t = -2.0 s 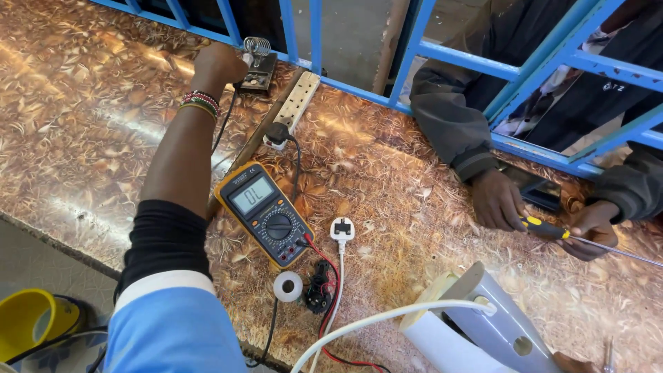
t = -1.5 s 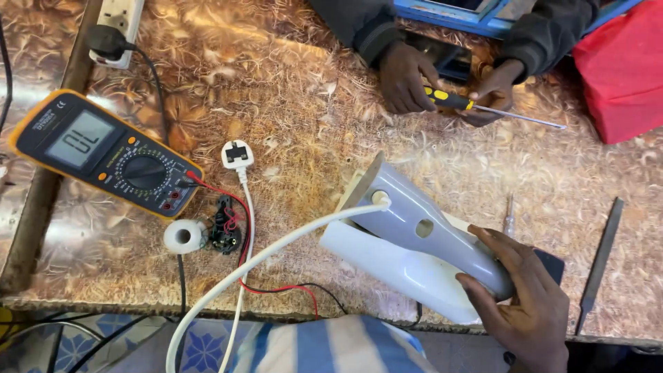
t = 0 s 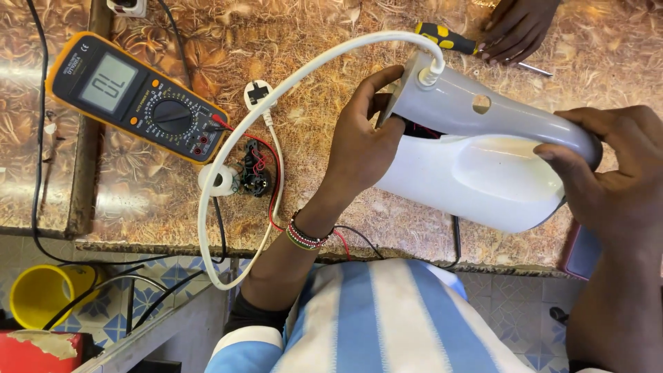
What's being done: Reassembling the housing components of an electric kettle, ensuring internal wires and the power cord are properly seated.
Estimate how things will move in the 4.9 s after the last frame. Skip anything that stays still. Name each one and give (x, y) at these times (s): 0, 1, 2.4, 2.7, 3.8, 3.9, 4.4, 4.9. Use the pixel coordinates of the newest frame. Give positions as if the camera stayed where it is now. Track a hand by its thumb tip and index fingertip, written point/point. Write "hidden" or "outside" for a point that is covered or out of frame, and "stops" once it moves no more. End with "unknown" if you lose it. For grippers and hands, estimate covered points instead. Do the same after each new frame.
white kettle body: (471, 181) (484, 195) (466, 190) (466, 187) (456, 194) (452, 186) (445, 189) (450, 192)
grey kettle handle with white cord: (487, 112) (492, 128) (471, 107) (473, 100) (447, 108) (437, 102) (487, 74) (482, 78)
left hand: (401, 116)/(401, 70) (425, 133)/(405, 94) (400, 131)/(396, 87) (428, 105)/(417, 76) (405, 106)/(387, 92) (400, 101)/(382, 92) (379, 91)/(372, 98) (372, 101)/(374, 111)
right hand: (536, 146)/(568, 113) (554, 163)/(573, 114) (464, 140)/(465, 68) (463, 140)/(468, 61) (452, 139)/(453, 75) (446, 133)/(458, 71) (400, 142)/(387, 137) (389, 138)/(373, 134)

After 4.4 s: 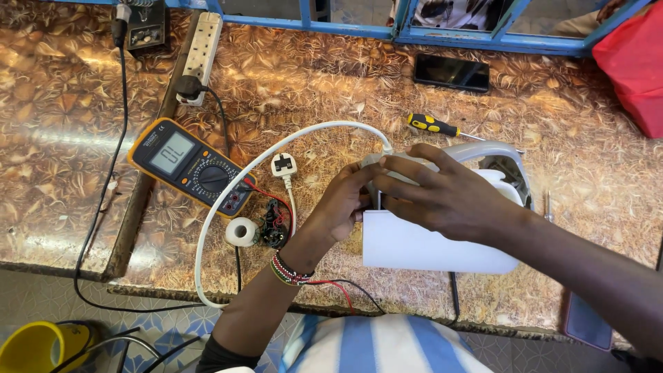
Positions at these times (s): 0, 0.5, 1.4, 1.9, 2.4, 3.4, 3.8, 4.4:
white kettle body: (437, 242) (441, 245) (439, 255) (444, 263) (428, 271) (433, 261) (435, 250) (438, 239)
grey kettle handle with white cord: (461, 155) (458, 158) (421, 194) (436, 201) (424, 214) (414, 200) (427, 194) (427, 185)
left hand: (381, 165)/(376, 170) (376, 172)/(378, 180) (388, 197)/(376, 183) (379, 213)/(373, 194) (374, 267)/(349, 191) (368, 226)/(349, 179) (364, 217)/(351, 175) (365, 200)/(352, 166)
right hand: (398, 203)/(388, 199) (390, 200)/(377, 196) (445, 226)/(434, 196) (478, 198)/(463, 154) (433, 239)/(414, 184) (410, 225)/(397, 169) (461, 220)/(444, 177) (466, 199)/(450, 166)

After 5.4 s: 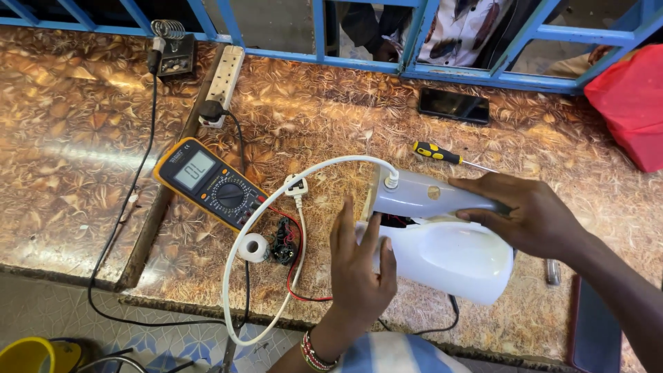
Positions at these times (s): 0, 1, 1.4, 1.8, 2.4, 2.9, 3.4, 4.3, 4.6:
white kettle body: (443, 259) (406, 298) (419, 288) (418, 282) (417, 281) (421, 260) (418, 255) (434, 249) (437, 249)
grey kettle handle with white cord: (435, 198) (396, 240) (408, 227) (410, 226) (412, 222) (422, 201) (423, 195) (430, 192) (430, 189)
left hand: (388, 243)/(380, 216) (353, 236)/(353, 257) (355, 229)/(358, 229) (354, 231)/(353, 222) (350, 241)/(342, 224) (362, 217)/(357, 194) (365, 209)/(368, 197) (384, 214)/(380, 201) (380, 200)/(380, 205)
right hand: (464, 221)/(451, 179) (422, 270)/(422, 231) (434, 255)/(433, 218) (437, 257)/(434, 213) (441, 251)/(438, 212) (452, 223)/(448, 189) (458, 217)/(448, 186) (470, 206)/(451, 174) (468, 202)/(450, 172)

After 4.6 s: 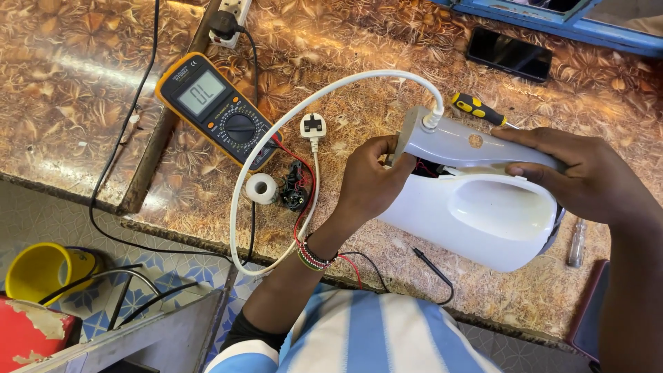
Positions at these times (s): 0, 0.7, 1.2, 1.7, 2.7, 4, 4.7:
left hand: (415, 153)/(412, 159) (417, 161)/(420, 150) (419, 145)/(407, 165) (408, 158)/(405, 155) (416, 156)/(411, 167) (418, 147)/(418, 144) (422, 144)/(424, 145)
right hand: (517, 168)/(501, 130) (517, 161)/(498, 125) (518, 160)/(500, 124) (513, 175)/(495, 132) (516, 166)/(498, 129) (471, 163)/(469, 119) (469, 163)/(465, 118)

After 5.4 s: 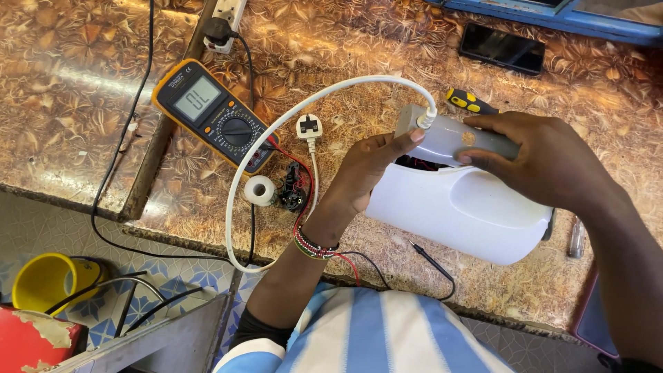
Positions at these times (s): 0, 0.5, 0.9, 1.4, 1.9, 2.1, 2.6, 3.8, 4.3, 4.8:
grey kettle handle with white cord: (462, 142) (456, 143) (464, 147) (470, 152) (473, 149) (473, 148) (471, 148) (473, 154) (473, 153) (454, 150)
left hand: (419, 137)/(414, 150) (417, 136)/(402, 159) (413, 138)/(413, 153) (418, 146)/(382, 168) (419, 142)/(414, 161) (419, 142)/(420, 157) (421, 144)/(425, 159) (423, 147)/(427, 165) (424, 148)/(427, 165) (419, 151)/(407, 172)
right hand: (461, 160)/(467, 120) (454, 156)/(463, 118) (391, 208)/(414, 165) (406, 209)/(411, 170) (418, 202)/(419, 169) (418, 201)/(420, 171) (417, 207)/(416, 176) (415, 208)/(413, 177) (414, 204)/(415, 181) (442, 180)/(444, 123)

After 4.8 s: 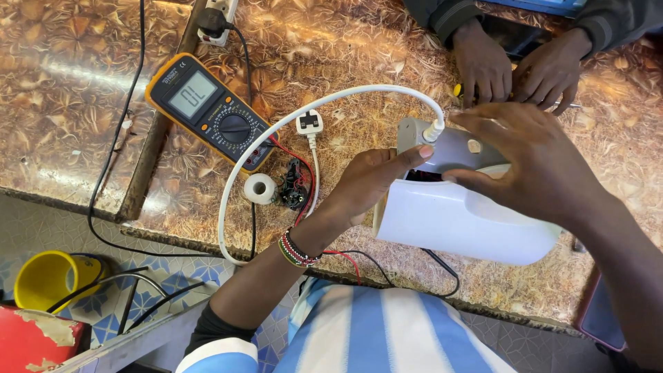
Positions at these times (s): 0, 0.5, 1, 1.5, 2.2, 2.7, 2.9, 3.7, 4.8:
white kettle body: (466, 222) (470, 235) (475, 244) (465, 238) (460, 223) (454, 214) (445, 221) (441, 226) (432, 227)
grey kettle handle with white cord: (463, 151) (450, 168) (463, 174) (460, 169) (457, 150) (475, 161) (458, 154) (447, 153) (428, 156)
left hand: (427, 152)/(413, 174) (417, 227)/(404, 181) (412, 225)/(405, 179) (405, 208)/(402, 168) (400, 167)/(403, 142) (403, 171)/(405, 155) (404, 170)/(407, 155) (428, 139)/(404, 163) (416, 145)/(374, 163)
right hand: (450, 182)/(452, 123) (440, 205)/(430, 145) (458, 206)/(445, 148) (449, 197)/(457, 148) (445, 176)/(451, 116) (414, 229)/(427, 165) (434, 183)/(460, 133) (426, 181)/(449, 119) (420, 185)/(439, 126)

